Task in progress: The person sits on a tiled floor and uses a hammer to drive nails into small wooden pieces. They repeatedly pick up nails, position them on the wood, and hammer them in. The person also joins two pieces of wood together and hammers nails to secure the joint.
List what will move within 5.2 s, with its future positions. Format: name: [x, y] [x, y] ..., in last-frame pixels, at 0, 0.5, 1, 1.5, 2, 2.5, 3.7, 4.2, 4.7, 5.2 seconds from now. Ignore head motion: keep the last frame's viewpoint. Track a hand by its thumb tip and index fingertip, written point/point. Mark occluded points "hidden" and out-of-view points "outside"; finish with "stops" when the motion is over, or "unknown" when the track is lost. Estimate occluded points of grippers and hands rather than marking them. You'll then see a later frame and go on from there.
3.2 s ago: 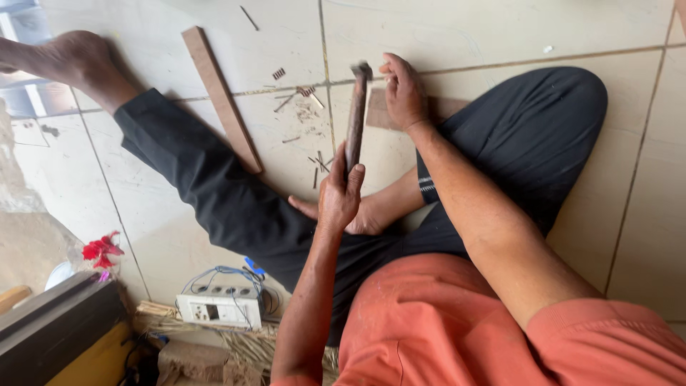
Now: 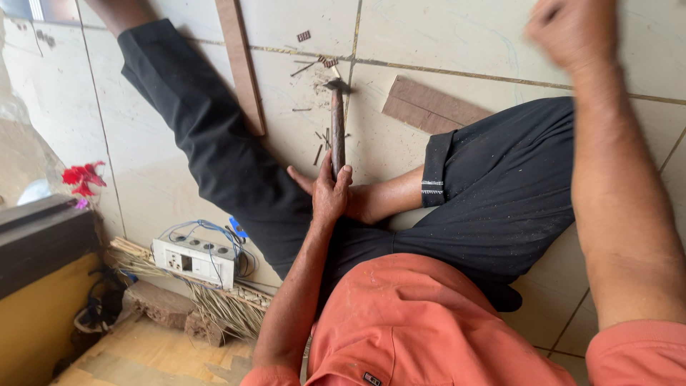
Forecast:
hammer with wooden handle: [338, 127] [340, 122] [329, 126] [343, 125] [343, 124] [343, 124] [350, 127] [377, 130] [376, 128] [371, 127]
small nail: hidden hidden hidden [413, 84] [409, 81] [405, 82] [395, 87] hidden hidden hidden
left hand: [348, 167]/[330, 149] [354, 164]/[334, 145] [345, 164]/[323, 139] [358, 169]/[337, 147] [359, 169]/[338, 146] [359, 168]/[339, 146] [358, 175]/[340, 148] [373, 177]/[357, 147] stops
right hand: [541, 29]/[544, 27] [424, 107]/[430, 95] [432, 100]/[432, 96] [412, 90]/[409, 81] [407, 79]/[407, 74] [405, 81]/[404, 79] [398, 87]/[396, 80] [403, 89]/[403, 76] [399, 91]/[399, 74] [408, 100]/[419, 78]

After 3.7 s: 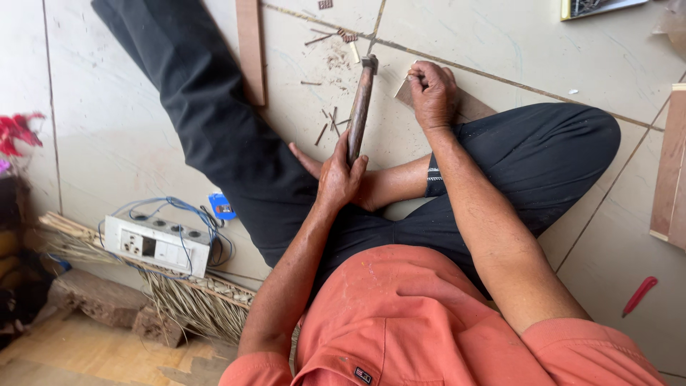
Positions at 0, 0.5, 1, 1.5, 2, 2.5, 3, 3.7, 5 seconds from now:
hammer with wooden handle: [361, 107] [391, 113] [388, 111] [387, 109] [386, 106] [376, 103] [392, 117] [375, 116] [350, 94]
left hand: [364, 158]/[346, 128] [381, 160]/[368, 128] [378, 159]/[365, 127] [378, 157]/[365, 127] [374, 155]/[362, 125] [369, 152]/[356, 123] [377, 156]/[366, 127] [366, 161]/[355, 135] [366, 135]/[345, 116]
right hand: [411, 75]/[413, 66] [415, 78]/[418, 64] [412, 78]/[417, 61] [416, 90]/[430, 69] [416, 89]/[427, 71] [417, 87]/[428, 70] [418, 87]/[429, 69] [418, 84]/[431, 69] outside

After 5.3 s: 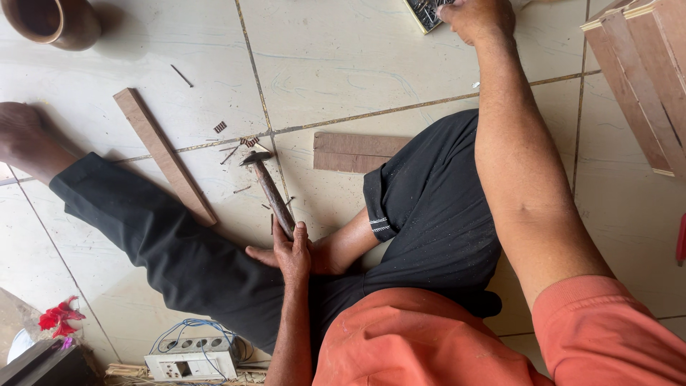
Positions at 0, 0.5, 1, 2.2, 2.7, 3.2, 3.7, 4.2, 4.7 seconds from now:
right hand: [442, 2]/[455, 5] [438, 2]/[443, 3] outside outside unknown

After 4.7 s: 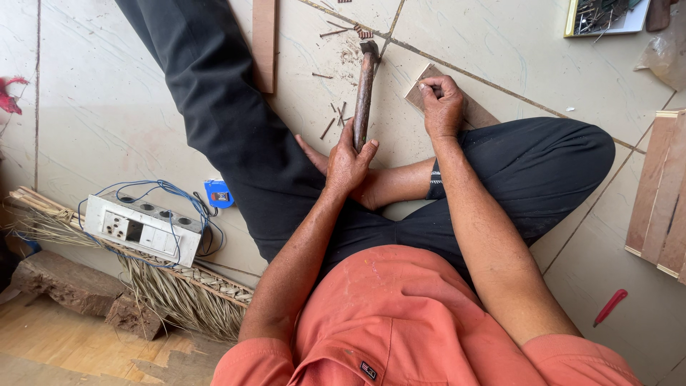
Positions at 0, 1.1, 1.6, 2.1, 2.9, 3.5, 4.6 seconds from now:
hammer with wooden handle: [364, 94] [401, 117] [401, 120] [396, 117] [376, 115] [358, 102] [362, 100]
short plywood strip: [469, 107] [469, 107] [469, 107] [465, 104] [462, 99] [458, 94] [458, 94]
short plywood strip: [418, 99] [418, 99] [418, 99] [451, 123] [415, 100] [435, 112] [435, 112]
left hand: [376, 142]/[352, 118] [390, 164]/[378, 133] [387, 162]/[376, 131] [383, 163]/[371, 135] [368, 159]/[358, 132] [366, 145]/[349, 126] [372, 144]/[351, 123]
right hand: [420, 81]/[422, 79] [418, 84]/[428, 75] [422, 81]/[431, 73] [409, 105]/[430, 73] [415, 101]/[434, 72] [616, 13]/[617, 14] [589, 15]/[590, 20]

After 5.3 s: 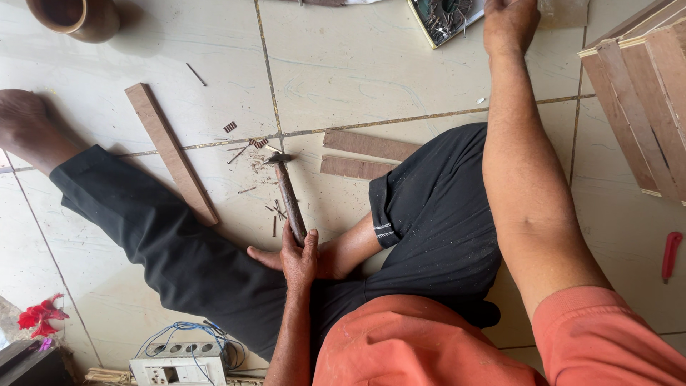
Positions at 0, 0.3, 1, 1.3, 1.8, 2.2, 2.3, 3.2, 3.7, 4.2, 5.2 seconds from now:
right hand: outside [460, 12]/[465, 13] outside outside [454, 15]/[458, 9] [462, 8]/[465, 7] [467, 1]/[469, 1] unknown

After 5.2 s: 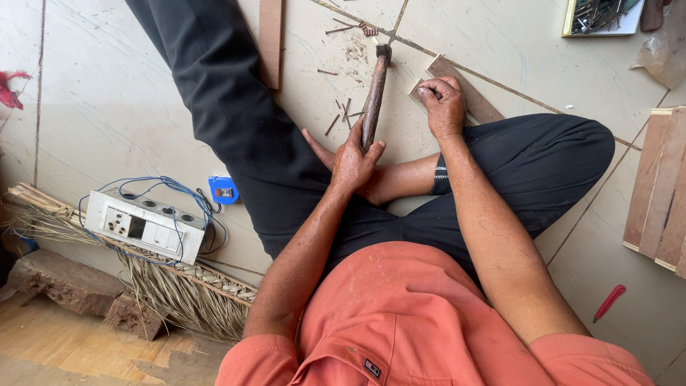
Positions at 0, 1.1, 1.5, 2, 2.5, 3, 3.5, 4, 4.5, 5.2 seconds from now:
hammer with wooden handle: [375, 98] [378, 104] [391, 122] [397, 122] [391, 119] [402, 125] [391, 122] [392, 118] [389, 117] [373, 102]
short plywood strip: [468, 93] [468, 93] [468, 93] [468, 93] [468, 93] [468, 93] [468, 93] [468, 93] [468, 93] [458, 74]
short plywood strip: [422, 95] [422, 95] [422, 95] [422, 95] [418, 99] [419, 101] [415, 98] [415, 100] [415, 99] [436, 85]
left hand: [382, 144]/[360, 117] [381, 153]/[363, 123] [385, 169]/[371, 138] [386, 170]/[375, 139] [383, 170]/[371, 139] [388, 171]/[377, 141] [380, 166]/[371, 138] [381, 164]/[370, 135] [378, 163]/[367, 135] [374, 143]/[359, 119]
right hand: [418, 88]/[420, 85] [413, 94]/[415, 91] [410, 95]/[413, 95] [413, 94]/[416, 95] [415, 107]/[429, 86] [416, 107]/[428, 89] [415, 109]/[427, 90] [415, 107]/[429, 89] [415, 107]/[428, 90] [435, 101]/[449, 75]

